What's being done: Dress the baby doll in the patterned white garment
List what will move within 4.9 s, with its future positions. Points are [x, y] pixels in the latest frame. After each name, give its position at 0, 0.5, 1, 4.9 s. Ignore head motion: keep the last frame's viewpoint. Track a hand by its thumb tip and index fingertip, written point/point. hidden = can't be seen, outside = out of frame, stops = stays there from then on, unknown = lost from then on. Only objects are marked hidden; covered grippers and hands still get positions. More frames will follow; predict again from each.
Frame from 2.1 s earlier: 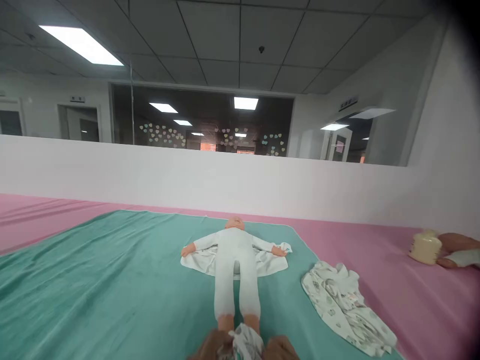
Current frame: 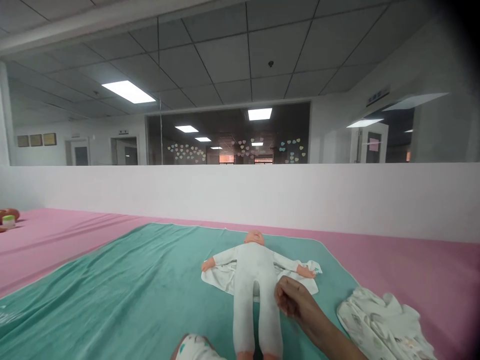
white baby pants with teal prints: hidden [282, 320] [288, 313] [206, 299]
white baby shirt: [285, 277] [285, 277] [285, 277] [259, 278]
right hand: [283, 282]/[283, 304] [303, 310]/[278, 318] [285, 306]/[275, 296] [312, 281]/[322, 278]

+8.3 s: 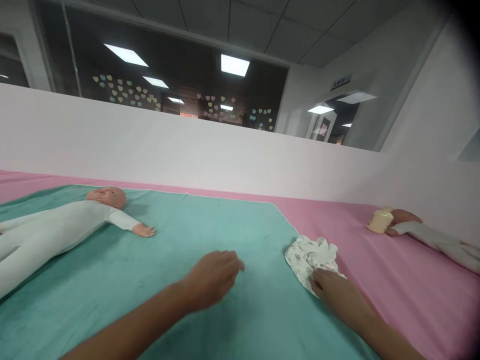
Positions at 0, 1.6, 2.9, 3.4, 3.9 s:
white patterned baby shirt: [309, 258] [309, 258] [227, 250] hidden hidden
white patterned baby pants: hidden hidden [275, 251] [287, 263] [326, 280]
left hand: [233, 278]/[240, 279] [235, 259]/[239, 261] [220, 230]/[238, 239] unknown
right hand: [314, 279]/[323, 291] [310, 260]/[308, 229] [247, 258]/[252, 230] [302, 252]/[300, 249] [226, 269]/[226, 247]

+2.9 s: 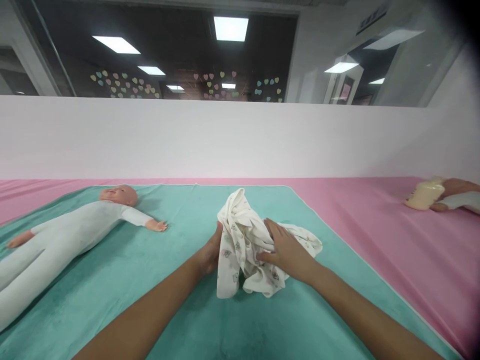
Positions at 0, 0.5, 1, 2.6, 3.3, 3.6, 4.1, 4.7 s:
white patterned baby shirt: [240, 240] hidden hidden [225, 341] [222, 267] [219, 241] [220, 238] [222, 236]
white patterned baby pants: [293, 245] [309, 254] [341, 258] stops
right hand: [261, 251]/[265, 220] [326, 241]/[323, 237] [237, 267]/[235, 242] [295, 205]/[284, 205] [247, 210]/[255, 215] [237, 207]/[244, 208] [237, 206]/[239, 201] [284, 208]/[283, 209]

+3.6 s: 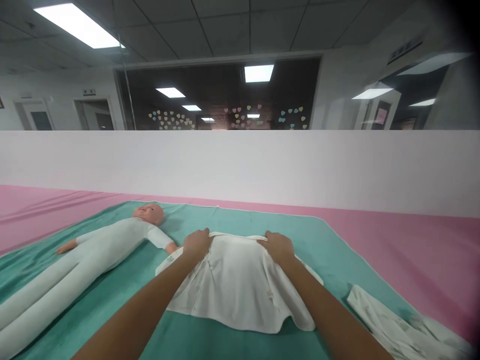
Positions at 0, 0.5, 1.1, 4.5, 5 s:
baby doll in white bodysuit: [107, 246] [107, 246] [107, 246] [256, 271] [251, 274]
white patterned baby shirt: [239, 282] [240, 278] [243, 276] [211, 277] [209, 281]
left hand: [212, 236]/[207, 239] [224, 244]/[227, 237] [233, 271]/[231, 258] [242, 280]/[244, 273] [206, 240]/[210, 238]
right hand: [260, 240]/[268, 242] [260, 239]/[263, 233] [320, 250]/[318, 250] unknown

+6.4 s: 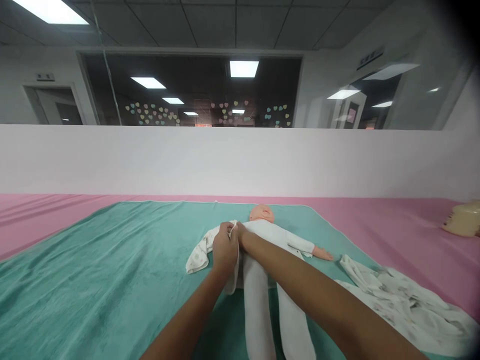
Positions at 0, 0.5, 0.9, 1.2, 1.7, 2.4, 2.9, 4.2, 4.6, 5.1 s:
baby doll in white bodysuit: [266, 250] [262, 253] [254, 248] [253, 251] [250, 253] [250, 251] [243, 254] [243, 253] [243, 251] [238, 250]
white patterned baby shirt: [215, 250] [218, 251] [216, 246] [220, 248] [222, 248] [229, 257] [229, 254] [231, 255] [233, 254] [227, 251]
left hand: [234, 227]/[234, 228] [233, 234]/[233, 236] [237, 224]/[236, 229] [256, 230]/[257, 232] [235, 240]/[236, 246] [247, 243]/[241, 245] [248, 232]/[251, 239] [228, 236]/[224, 248] [230, 238]/[226, 242] [222, 235]/[219, 239]
right hand: [218, 234]/[219, 231] [284, 228]/[287, 238] [265, 227]/[258, 224] [261, 227]/[254, 223] [276, 239]/[271, 242] [273, 244]/[268, 237] [266, 250]/[258, 238] [269, 246]/[263, 237] [270, 244]/[265, 237] [266, 244]/[258, 234]

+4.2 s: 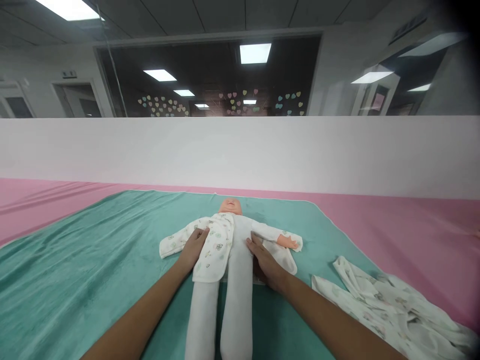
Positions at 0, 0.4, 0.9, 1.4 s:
left hand: [210, 228]/[207, 239] [212, 229]/[210, 233] [205, 226]/[204, 230] [205, 228]/[205, 231]

